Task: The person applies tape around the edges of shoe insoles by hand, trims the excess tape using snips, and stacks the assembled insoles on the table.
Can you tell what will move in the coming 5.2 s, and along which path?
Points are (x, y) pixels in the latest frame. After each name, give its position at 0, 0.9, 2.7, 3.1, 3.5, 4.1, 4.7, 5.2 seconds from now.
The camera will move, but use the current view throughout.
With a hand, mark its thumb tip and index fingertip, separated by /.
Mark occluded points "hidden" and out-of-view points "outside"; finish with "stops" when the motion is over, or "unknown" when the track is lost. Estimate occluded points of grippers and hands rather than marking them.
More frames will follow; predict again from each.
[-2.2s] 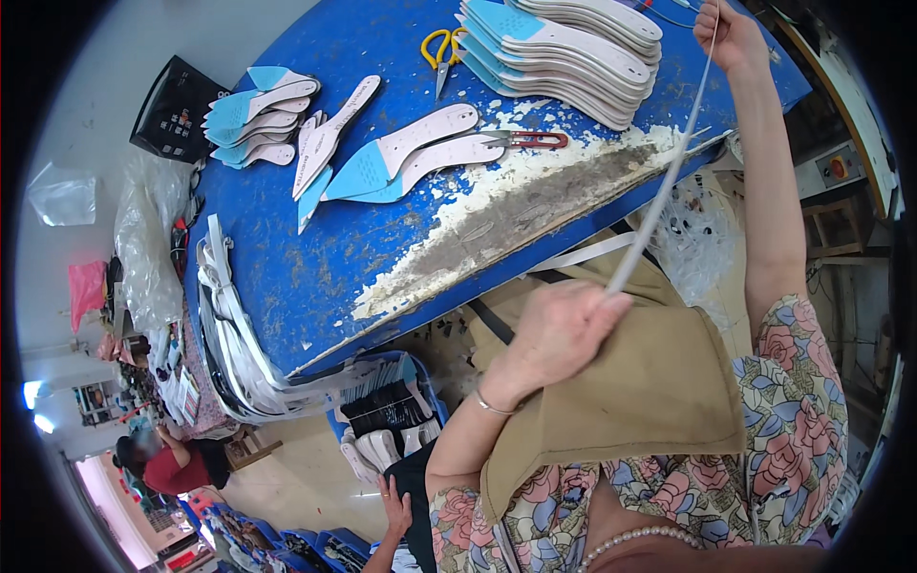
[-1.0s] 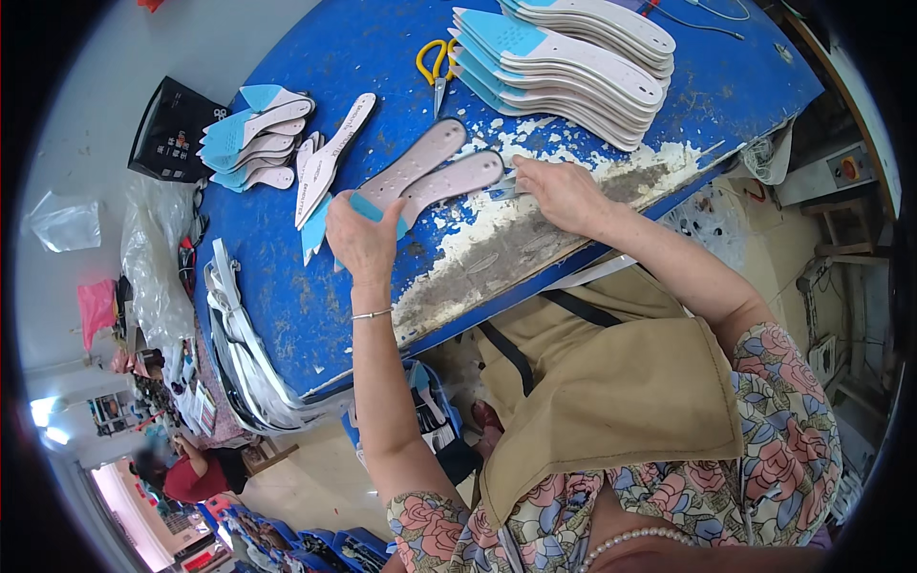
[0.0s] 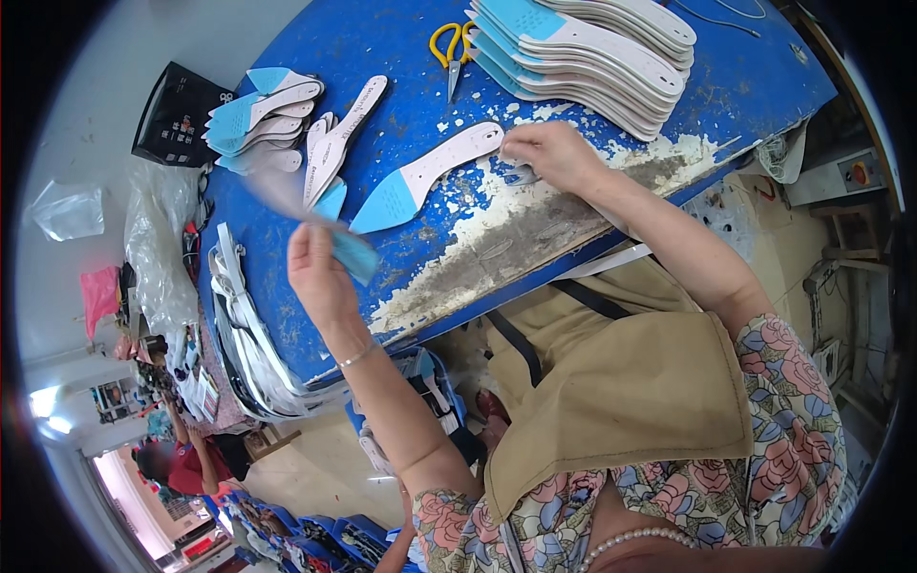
pink insole with blue toe: (304, 215) (451, 275) (402, 220) (390, 295) (404, 283) (397, 338) (456, 334) (517, 344)
white tape strip: (628, 232) (522, 292) (529, 276) (461, 262) (472, 260) (498, 308) (481, 279) (511, 308)
left hand: (316, 240)/(311, 226) (424, 289)/(403, 248) (371, 301)/(336, 287) (418, 262)/(414, 246) (455, 248)/(449, 236) (363, 316)/(387, 318) (470, 372)/(488, 325) (531, 339)/(523, 327)
right hand: (510, 149)/(503, 144) (441, 259)/(449, 260) (447, 226)/(447, 217) (438, 267)/(442, 266) (471, 269)/(476, 259) (516, 309)/(519, 314) (496, 281)/(488, 285) (536, 316)/(529, 311)

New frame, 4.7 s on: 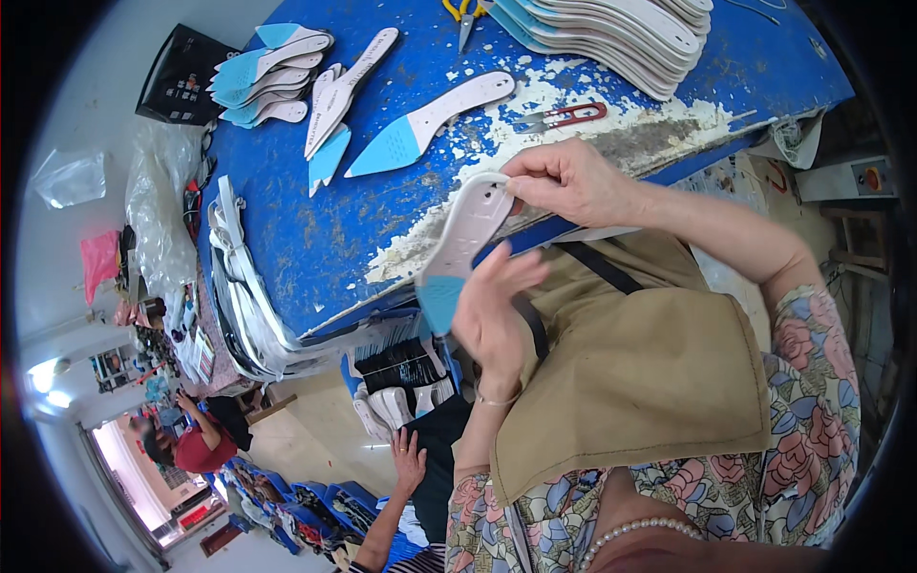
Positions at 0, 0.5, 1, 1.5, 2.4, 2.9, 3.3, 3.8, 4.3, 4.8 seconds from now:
pink insole with blue toe: (461, 244) (532, 260) (516, 251) (533, 243) (533, 236) (505, 254) (488, 248) (464, 268) (465, 274) (453, 274)
red thread snips: (563, 116) (563, 116) (563, 116) (563, 116) (563, 116) (563, 116) (563, 116) (559, 123) (527, 246) (523, 254)
white tape strip: (494, 178) (526, 216) (506, 178) (497, 185) (518, 190) (558, 249) (545, 246) (479, 240) (473, 245) (468, 249)
small white tape offcut: hidden hidden hidden hidden hidden hidden hidden hidden (498, 223) (498, 200)
left hand: (474, 282)/(498, 239) (546, 257)/(537, 247) (494, 210)/(508, 221) (524, 201)/(519, 196) (575, 222)/(551, 199) (533, 241)/(537, 238) (518, 234)/(515, 232) (447, 239)/(454, 235) (439, 249)/(452, 242) (435, 249)/(447, 245)
right hand: (512, 179)/(502, 187) (556, 217)/(547, 216) (583, 189)/(582, 190) (541, 220)/(546, 227) (573, 248)/(577, 241) (584, 245)/(580, 241) (563, 236)/(566, 238) (565, 142)/(566, 128) (524, 251)/(539, 266) (508, 248)/(519, 265)

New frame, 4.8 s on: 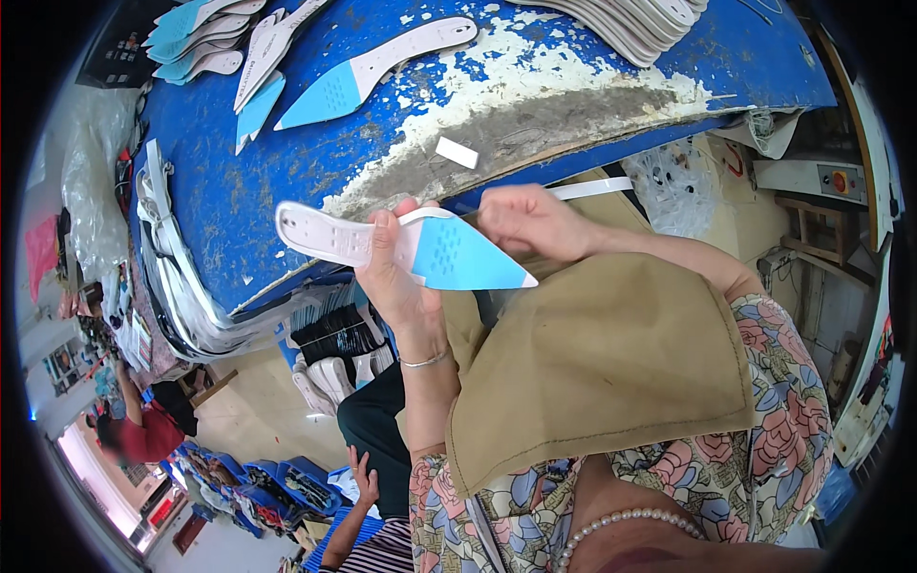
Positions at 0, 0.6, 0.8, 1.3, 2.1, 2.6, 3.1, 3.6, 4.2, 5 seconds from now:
pink insole with blue toe: (404, 246) (416, 234) (413, 229) (414, 234) (459, 207) (447, 219) (442, 225) (434, 228) (400, 235) (416, 229)
red thread snips: (483, 219) (480, 225) (486, 225) (496, 230) (442, 104) (471, 122) (454, 170) (487, 229) (508, 182) (524, 188)
left hand: (379, 214)/(394, 208) (413, 206)/(430, 213) (407, 204)/(418, 210) (370, 235)/(387, 214) (514, 195)/(500, 179) (349, 155)/(432, 133) (346, 157)/(426, 134) (344, 171)/(416, 159) (269, 225)/(342, 105) (353, 222)/(406, 137)
right hand: (482, 214)/(494, 236) (460, 248)/(499, 241) (461, 245)/(492, 249) (476, 254)/(502, 246) (418, 142)/(438, 134) (452, 162)/(434, 156) (445, 180)/(451, 178) (493, 238)/(474, 230) (504, 220)/(499, 218) (513, 219)/(503, 211)

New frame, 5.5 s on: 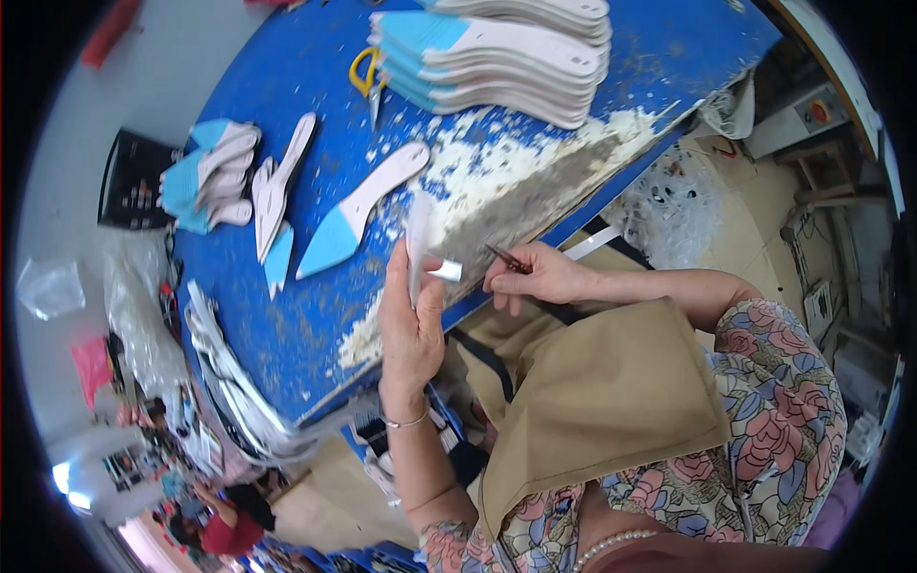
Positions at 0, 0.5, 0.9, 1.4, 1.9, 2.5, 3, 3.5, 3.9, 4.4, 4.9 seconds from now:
pink insole with blue toe: (417, 251) (437, 65) (462, 62) (462, 62) (462, 62) (459, 56) (469, 17) (472, 34) stops
red thread snips: (507, 259) (625, 204) (635, 210) (537, 263) (512, 313) (504, 98) (501, 33) (516, 85) (478, 333) (561, 296) (626, 241)
white tape strip: (590, 244) (590, 244) (590, 244) (526, 269) (522, 282) (562, 283) (569, 277) (565, 278) (497, 324) (487, 327) (499, 334)
left hand: (436, 276)/(408, 237) outside outside (448, 308)/(455, 301) (453, 298)/(474, 288) (469, 310)/(478, 304) (463, 306)/(473, 301) (460, 316)/(469, 309) (390, 362)/(401, 346) (308, 436)/(303, 432) (309, 433)/(297, 427)
right hand: (495, 281)/(489, 286) (622, 227)/(615, 236) (638, 235)/(632, 243) (548, 263)/(540, 258) (519, 301)/(501, 292) (494, 109)/(476, 77) (485, 60)/(488, 36) (493, 92)/(475, 78) (484, 339)/(474, 333) (562, 320)/(575, 315) (635, 249)/(634, 237)

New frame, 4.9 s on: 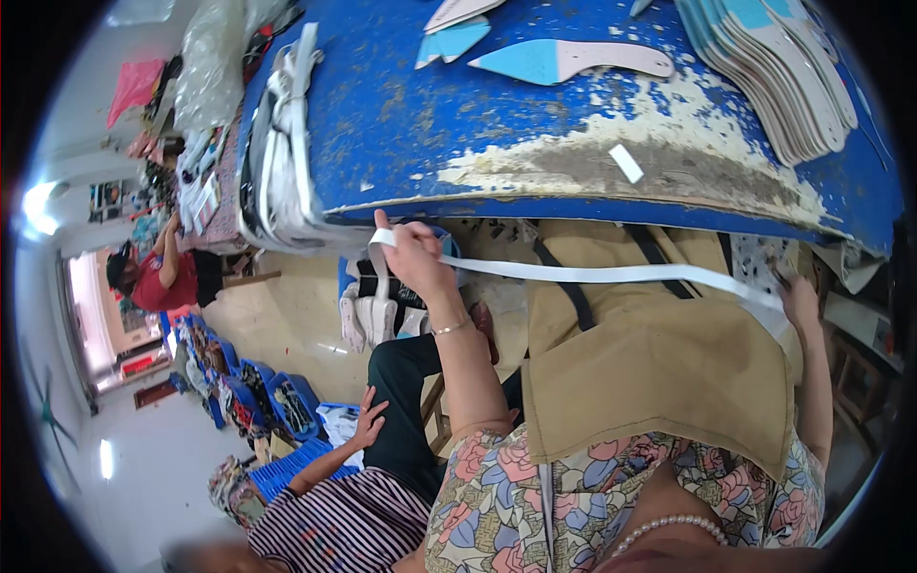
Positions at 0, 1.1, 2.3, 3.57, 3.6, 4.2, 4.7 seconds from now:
red thread snips: (781, 279) (674, 179) (804, 288) (742, 167) (742, 160) (736, 130) (744, 155)
white tape strip: (580, 274) (635, 286) (673, 371) (696, 264) (697, 256) (722, 219) (723, 236)
pink insole with blue toe: (456, 36) (456, 36) (456, 36) (456, 36) (462, 25) (550, 4) (550, 4)
small bunch of pink and blue insoles: (461, 11) (461, 11) (461, 11) (461, 11) outside outside (610, 112)
left hand: (400, 226)/(381, 213) (637, 315)/(649, 281) (600, 401)/(595, 387) (425, 3)/(413, 23) outside/(433, 17) outside (557, 70)/(537, 70)
right hand: (784, 290)/(786, 281) (658, 201)/(623, 197) (773, 300)/(782, 298) (712, 174)/(701, 179) (712, 168)/(699, 173) (710, 136)/(700, 141) (718, 157)/(705, 157)

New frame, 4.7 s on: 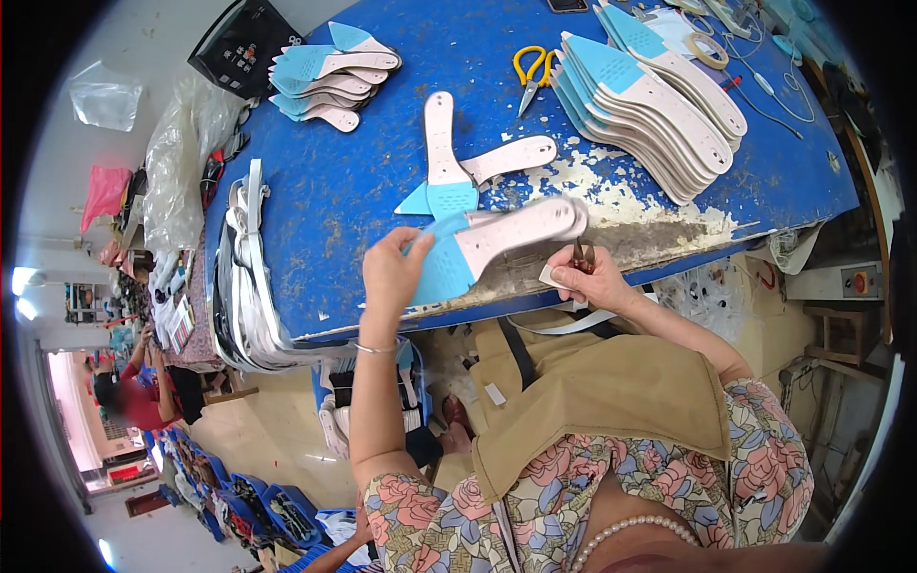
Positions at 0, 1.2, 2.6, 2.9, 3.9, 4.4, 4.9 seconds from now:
red thread snips: (583, 258) (558, 221) (556, 256) (561, 258) (632, 195) (510, 246) (463, 247)
white tape strip: (580, 324) (585, 296) (579, 323) (583, 324) (569, 312) (555, 326) (547, 314)
small bunch of pink and blue insoles: (480, 248) (463, 209) (461, 215) (467, 216) (448, 204) stops
pink insole with blue toe: (480, 233) (466, 191) (441, 217) (448, 217) (451, 253) (476, 278) (458, 281)
left hand: (426, 239)/(415, 237) (486, 209)/(476, 172) (416, 244)/(383, 218) (410, 233)/(386, 222) (407, 280)/(399, 276) (447, 286)/(437, 257) (443, 289)/(412, 246)
right hand: (556, 270)/(549, 271) (562, 223)/(545, 199) (567, 260)/(537, 227) (569, 259)/(539, 226) (610, 188)/(607, 187) (486, 271)/(492, 269) (452, 264)/(460, 265)

